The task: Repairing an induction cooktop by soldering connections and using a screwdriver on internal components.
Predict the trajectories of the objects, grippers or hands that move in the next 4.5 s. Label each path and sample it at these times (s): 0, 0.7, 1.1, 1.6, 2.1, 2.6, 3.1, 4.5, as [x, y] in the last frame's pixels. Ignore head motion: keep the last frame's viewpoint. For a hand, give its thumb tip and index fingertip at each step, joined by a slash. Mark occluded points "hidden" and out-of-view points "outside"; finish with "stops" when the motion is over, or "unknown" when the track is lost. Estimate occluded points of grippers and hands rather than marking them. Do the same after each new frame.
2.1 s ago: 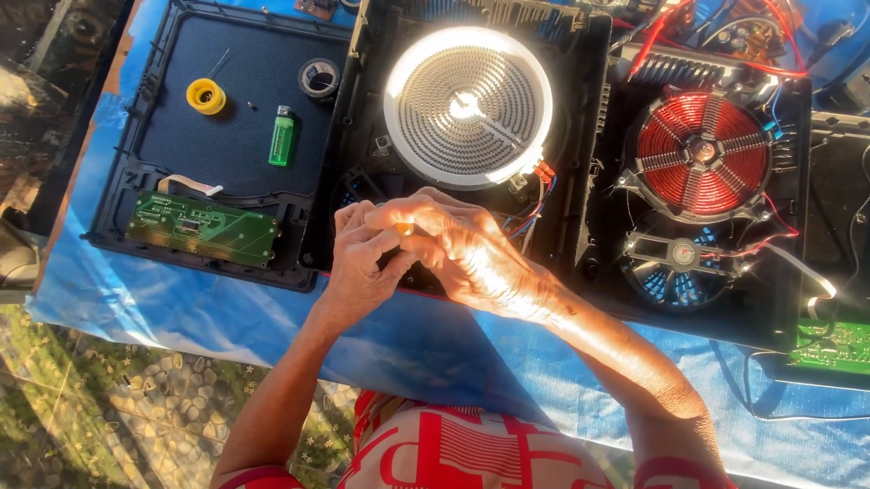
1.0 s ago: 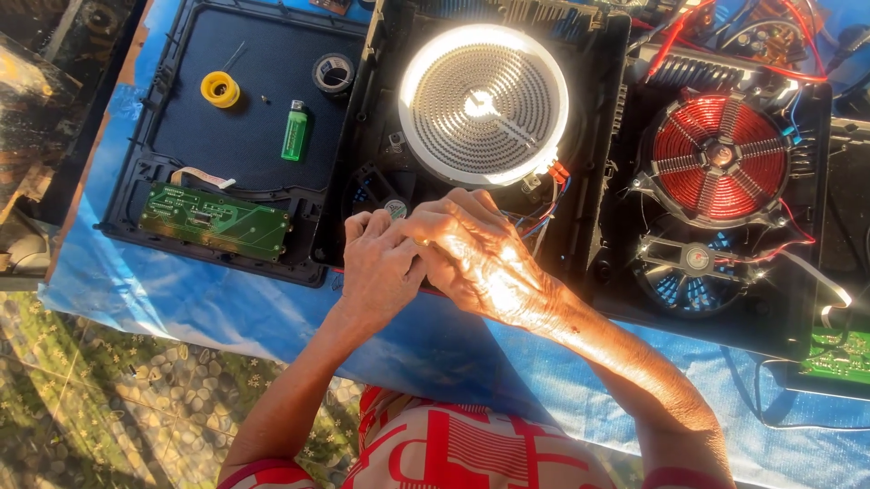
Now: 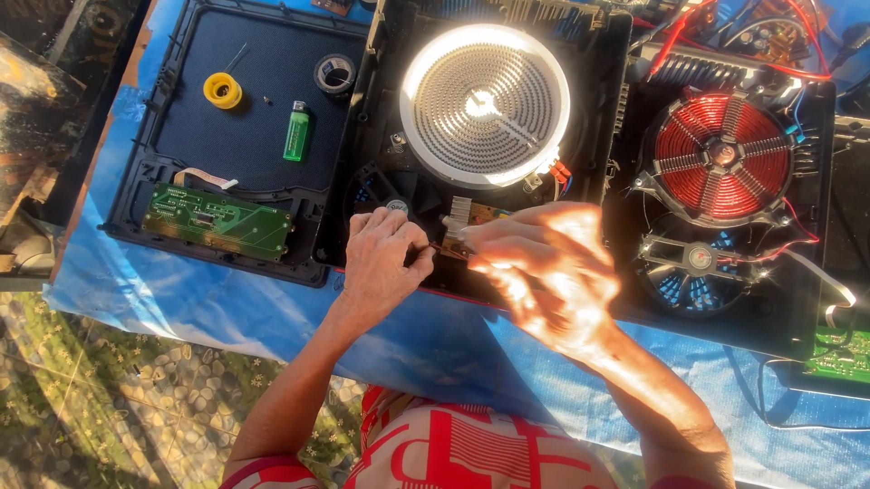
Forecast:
clear-handled tester screwdriver: [462, 247] [643, 204] [649, 205] [658, 213] [578, 247] [571, 256] [590, 251] [634, 145]
left hand: [426, 247]/[419, 251] [267, 119]/[264, 124] [257, 125]/[258, 127] [254, 105]/[250, 107] [397, 228]/[407, 216] [402, 229]/[426, 228] [403, 225]/[426, 228] [509, 215]/[516, 203]
right hand: [483, 263]/[477, 268] [692, 206]/[739, 201] [704, 208]/[746, 201] [712, 218]/[766, 211] [603, 271]/[613, 265] [597, 276]/[597, 261] [613, 266]/[620, 252] [660, 120]/[668, 96]

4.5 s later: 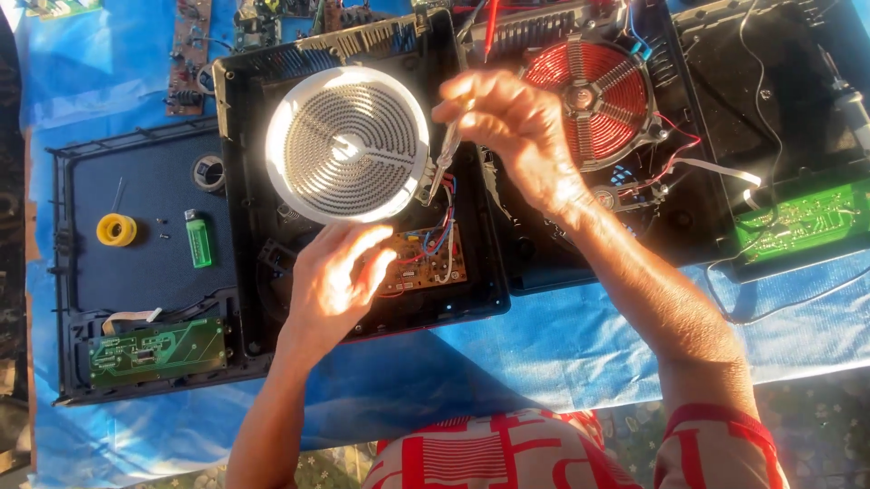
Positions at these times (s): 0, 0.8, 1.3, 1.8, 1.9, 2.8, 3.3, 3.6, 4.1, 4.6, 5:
clear-handled tester screwdriver: [447, 149] [425, 174] [427, 179] [429, 173] [429, 177] [430, 165] [429, 169] [428, 172] [441, 167] [382, 206] [417, 195]
left hand: [387, 248]/[388, 235] [438, 195]/[432, 196] [439, 194]/[432, 205] [445, 197]/[441, 197] [446, 195]/[444, 198] [442, 185]/[437, 188] [443, 190]/[427, 191] [453, 190]/[428, 191] [449, 210]/[426, 210] [388, 234]/[383, 231] [420, 216]/[403, 216]
right hand: [457, 118]/[452, 95] [419, 192]/[419, 160] [420, 197]/[420, 172] [420, 190]/[422, 160] [414, 192]/[413, 160] [428, 170]/[416, 147] [428, 175]/[416, 153] [419, 186]/[417, 155] [436, 172]/[426, 155] [375, 216]/[365, 197] [409, 200]/[398, 184]

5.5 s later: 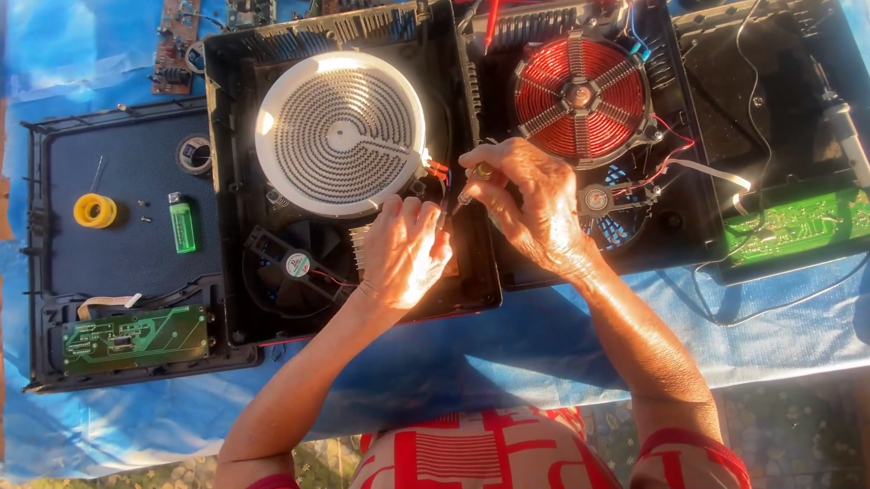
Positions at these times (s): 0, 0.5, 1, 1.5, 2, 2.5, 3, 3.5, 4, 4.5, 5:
clear-handled tester screwdriver: [468, 192] [462, 192] [463, 191] [457, 203] [452, 206] [462, 195] [457, 194] [455, 206] [448, 225] [452, 204] [456, 183]
left hand: [434, 234]/[426, 225] [440, 234]/[424, 234] [438, 232]/[430, 232] [440, 231]/[433, 230] [449, 218]/[441, 212] [463, 201]/[456, 217] [465, 203]/[456, 219] [454, 200]/[438, 224] [461, 217]/[439, 231] [459, 236]/[439, 260] [454, 196]/[441, 215]
right hand: [464, 184]/[463, 158] [462, 182]/[457, 161] [460, 183]/[458, 162] [450, 202]/[440, 184] [438, 212]/[438, 192] [445, 214]/[458, 168] [449, 207]/[461, 182] [439, 214]/[437, 199] [441, 229]/[440, 211] [446, 263]/[441, 256] [444, 198]/[451, 170]

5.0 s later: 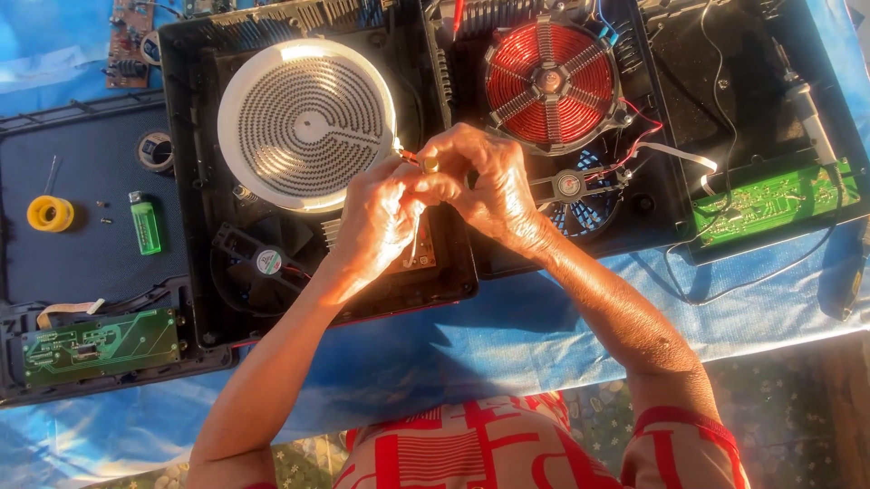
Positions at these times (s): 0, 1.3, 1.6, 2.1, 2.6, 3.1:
clear-handled tester screwdriver: [427, 168] [422, 162] [427, 164] [430, 158] [423, 211] [571, 139]
left hand: [427, 183]/[415, 203] [429, 177]/[417, 193] [417, 176]/[422, 180] [434, 183]/[439, 182] [432, 197]/[420, 211] [401, 192]/[397, 217]
right hand: [415, 184]/[421, 155] [417, 174]/[402, 155] [412, 185]/[412, 153] [410, 176]/[419, 152] [417, 211]/[416, 191] [588, 132]/[599, 131]

